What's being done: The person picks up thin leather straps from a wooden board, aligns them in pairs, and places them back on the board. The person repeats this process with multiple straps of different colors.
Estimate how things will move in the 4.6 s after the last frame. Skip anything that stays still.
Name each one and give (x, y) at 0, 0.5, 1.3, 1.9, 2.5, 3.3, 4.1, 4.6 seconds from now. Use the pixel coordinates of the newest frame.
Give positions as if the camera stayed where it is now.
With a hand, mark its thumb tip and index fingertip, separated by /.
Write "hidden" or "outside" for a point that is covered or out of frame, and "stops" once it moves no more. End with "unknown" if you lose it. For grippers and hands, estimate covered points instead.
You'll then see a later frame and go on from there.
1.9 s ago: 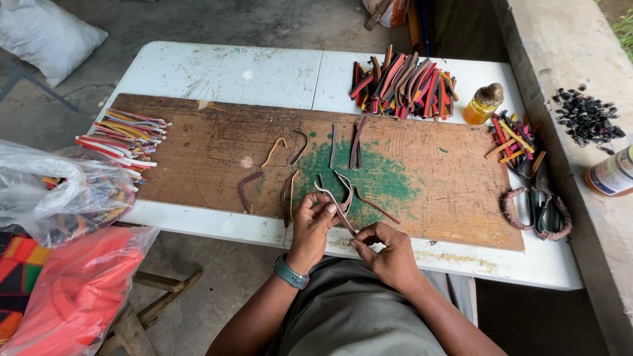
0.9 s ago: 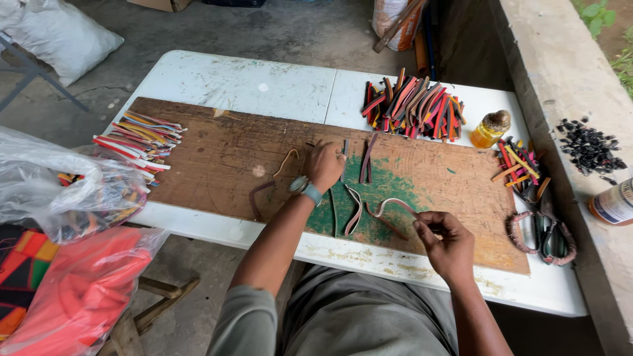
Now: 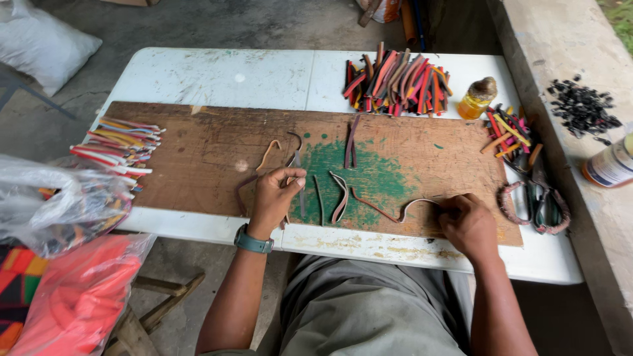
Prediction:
pinkish-brown leather strap with white edge: (423, 201) (422, 202) (422, 202) (429, 202) (426, 187) (407, 197) (403, 188) (416, 184)
gray leather strap: (301, 186) (267, 194) (266, 184) (305, 197) (351, 208) (295, 196) (292, 188) (319, 178)
orange-brown leather strap: (278, 199) (278, 199) (278, 199) (278, 199) (278, 199) hidden (301, 184) (330, 189)
brown leather strap with pale edge: (287, 197) (287, 197) (287, 197) (287, 197) (287, 197) hidden hidden (326, 205)
left hand: (304, 180)/(305, 173) (274, 193)/(274, 186) (296, 208)/(274, 178) (308, 200)/(308, 188) (353, 216)/(359, 200) (299, 195)/(302, 187) (299, 195)/(294, 196) (324, 190)/(316, 180)
right hand: (445, 217)/(443, 205) (344, 242)/(335, 224) (337, 240)/(330, 221) (436, 209)/(432, 194) (422, 215)/(420, 195) (409, 222)/(408, 191) (394, 191)/(397, 170) (339, 190)/(338, 181)

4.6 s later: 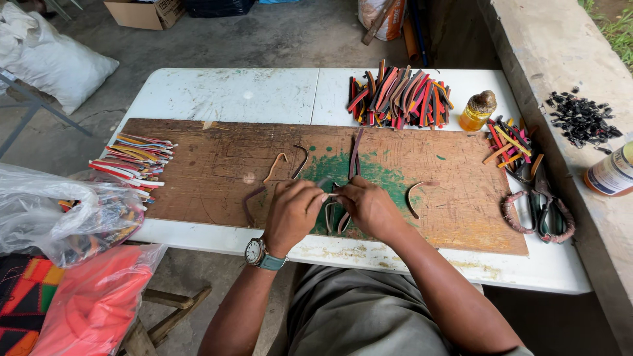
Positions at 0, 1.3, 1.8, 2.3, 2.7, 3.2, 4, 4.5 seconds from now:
gray leather strap: (321, 188) (392, 213) (409, 211) (411, 205) (409, 205) (412, 208) (405, 208) (405, 217)
orange-brown leather strap: (332, 199) (413, 214) (421, 212) (431, 206) (431, 205) (426, 207) (420, 210) (422, 218)
left hand: (325, 200)/(318, 191) (392, 222)/(400, 199) (406, 237)/(417, 190) (407, 240)/(416, 187) (407, 237)/(415, 187) (406, 238)/(420, 189) (403, 229)/(410, 190) (400, 228)/(414, 198)
right hand: (340, 200)/(338, 191) (406, 243)/(405, 212) (414, 246)/(419, 204) (419, 245)/(426, 199) (418, 245)/(426, 199) (412, 245)/(416, 199) (410, 238)/(411, 202) (415, 231)/(413, 205)

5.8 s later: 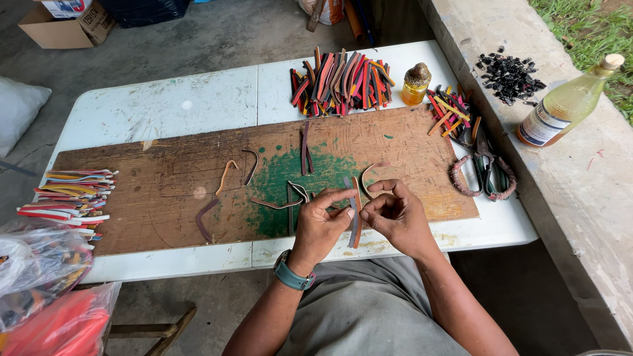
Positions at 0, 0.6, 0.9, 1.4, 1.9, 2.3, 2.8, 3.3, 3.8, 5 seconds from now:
gray leather strap: (353, 213) (359, 223) (357, 222) (359, 224) (360, 230) (360, 234) (354, 207) (342, 208) (343, 182) (358, 206)
orange-brown leather strap: (358, 213) (364, 223) (362, 222) (364, 224) (363, 231) (365, 234) (358, 205) (346, 208) (347, 180) (370, 193)
left hand: (352, 210)/(357, 191) (356, 213)/(358, 193) (356, 207)/(345, 177) (357, 209)/(347, 177) (357, 205)/(350, 183) (359, 204)/(350, 185) (344, 178)/(329, 165) (337, 177)/(324, 167) (328, 179)/(336, 173) (346, 226)/(341, 220)
right hand: (366, 216)/(372, 190) (366, 212)/(370, 187) (366, 211)/(371, 187) (364, 214)/(369, 193) (369, 208)/(370, 188) (370, 208)/(372, 195) (362, 217)/(363, 195) (353, 250)/(355, 200) (353, 211)/(346, 211) (388, 209)/(390, 209)

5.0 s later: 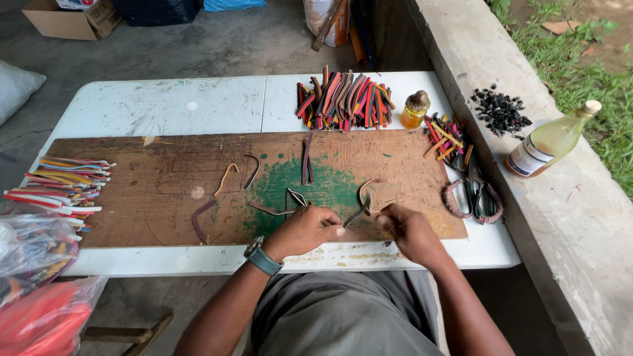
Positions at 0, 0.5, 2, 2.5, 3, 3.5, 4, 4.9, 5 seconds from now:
gray leather strap: (354, 216) (360, 202) (361, 204) (358, 200) (357, 206) (363, 207) (361, 216) (361, 226) (363, 229)
orange-brown leather strap: (367, 205) (366, 202) (366, 204) (361, 200) (361, 206) (368, 207) (365, 217) (365, 227) (367, 230)
left hand: (342, 234)/(337, 227) (355, 231)/(360, 209) (359, 235)/(362, 195) (361, 228)/(358, 189) (356, 232)/(348, 195) (360, 232)/(351, 204) (357, 229)/(346, 211) (360, 226)/(351, 213) (362, 229)/(353, 213)
right hand: (382, 221)/(384, 221) (370, 234)/(367, 242) (365, 239)/(369, 245) (364, 232)/(371, 237) (365, 233)/(368, 242) (370, 227)/(366, 231) (368, 232)/(365, 239) (367, 227)/(369, 231) (370, 222)/(370, 228)

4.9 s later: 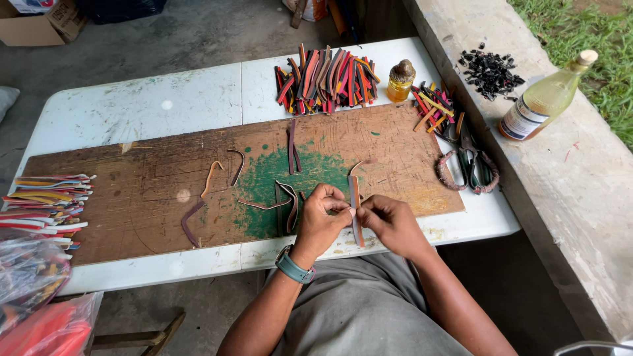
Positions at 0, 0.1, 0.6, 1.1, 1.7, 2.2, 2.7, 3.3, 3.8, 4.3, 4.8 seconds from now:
pinkish-brown leather strap with white edge: (353, 169) (353, 169) (353, 169) (353, 169) (353, 169) (353, 169) (308, 206) (361, 208) (370, 173) (357, 177) (356, 180)
gray leather strap: (353, 211) (356, 214) (362, 223) (355, 216) (307, 65) hidden hidden hidden hidden hidden hidden
orange-brown leather strap: (358, 211) (361, 214) (366, 224) (359, 218) (310, 65) hidden hidden hidden hidden hidden hidden
left hand: (352, 210)/(342, 198) (355, 214)/(343, 198) (359, 213)/(357, 200) (357, 211)/(357, 198) (313, 78)/(307, 74) (305, 204)/(309, 200) (308, 194)/(319, 193) (243, 182)/(247, 175) (158, 220)/(153, 218) (180, 219)/(173, 213) (185, 211)/(176, 206)
right hand: (360, 211)/(363, 214) (363, 206)/(364, 211) (370, 202)/(370, 206) (368, 199)/(367, 203) (387, 195)/(386, 194) (360, 188)/(363, 185) (330, 226)/(330, 214) (357, 203)/(352, 199) (377, 183)/(374, 186) (367, 189)/(369, 187) (364, 189)/(368, 186)

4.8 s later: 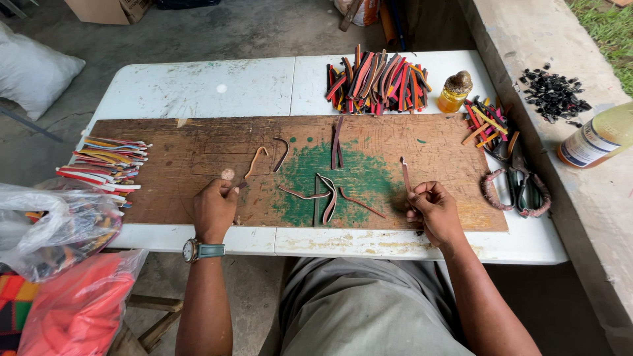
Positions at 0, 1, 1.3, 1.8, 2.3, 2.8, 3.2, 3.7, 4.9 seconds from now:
purple leather strap: (335, 142) (345, 134) (310, 115) (358, 217) (372, 201) (385, 190) (389, 188) (383, 195) (353, 205)
light orange leather strap: (254, 159) (254, 159) (254, 159) (254, 159) (256, 154) (254, 144) (337, 199) (370, 204) (337, 210)
left hand: (237, 189)/(229, 183) (345, 142)/(338, 142) (313, 122)/(312, 124) (348, 221)/(346, 218) (271, 159)/(267, 157) (252, 156)/(261, 145) (337, 207)/(343, 175) (372, 226)/(375, 172) (337, 238)/(336, 183)
right hand: (413, 194)/(418, 192) (344, 183)/(341, 162) (349, 182)/(342, 166) (361, 221)/(358, 211) (383, 219)/(377, 225) (393, 207)/(384, 210) (393, 212)/(384, 209) (386, 222)/(381, 201) (362, 241)/(355, 213)

